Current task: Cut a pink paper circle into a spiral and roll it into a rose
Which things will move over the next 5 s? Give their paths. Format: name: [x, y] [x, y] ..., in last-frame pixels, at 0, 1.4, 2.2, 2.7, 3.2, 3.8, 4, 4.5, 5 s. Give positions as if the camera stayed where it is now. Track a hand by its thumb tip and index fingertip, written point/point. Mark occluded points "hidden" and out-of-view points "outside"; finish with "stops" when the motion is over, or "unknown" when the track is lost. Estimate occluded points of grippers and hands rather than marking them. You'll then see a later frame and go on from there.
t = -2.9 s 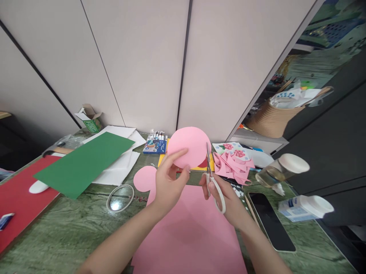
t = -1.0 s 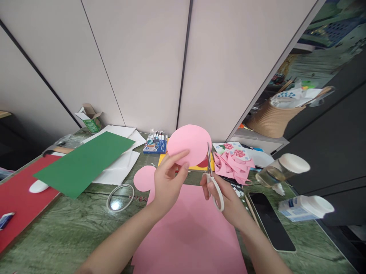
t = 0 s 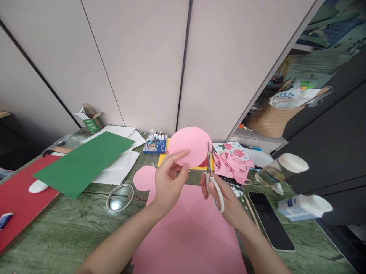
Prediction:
left hand: [188, 165]/[188, 153] [188, 165]/[184, 149] [187, 164]/[183, 148] [188, 165]/[186, 151] [185, 164]/[186, 151] [187, 164]/[185, 150] [189, 165]/[187, 151] [185, 164]/[185, 149] [181, 162]/[183, 147]

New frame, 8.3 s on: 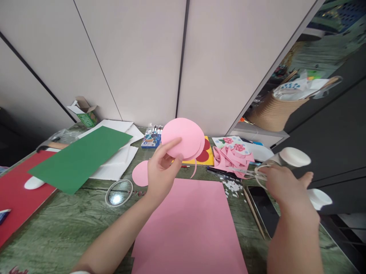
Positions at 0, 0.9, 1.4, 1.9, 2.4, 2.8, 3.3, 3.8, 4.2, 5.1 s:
large pink paper circle: [182, 139] [183, 143] [184, 143] [188, 148] stops
white-handled scissors: [254, 174] [233, 174] [217, 177] [219, 174] [218, 174] [217, 174] [217, 174] stops
left hand: [182, 156]/[180, 139] [183, 154]/[182, 144] [185, 156]/[181, 143] [189, 161]/[188, 149] [188, 160]/[187, 148] [188, 159]/[188, 149] [189, 160]/[187, 146] [190, 162]/[189, 149] stops
right hand: [270, 177]/[258, 175] [229, 180]/[226, 193] [215, 182]/[211, 198] [219, 179]/[213, 195] [217, 178]/[213, 195] [214, 179]/[212, 195] [214, 179]/[211, 194] [214, 178]/[211, 193] stops

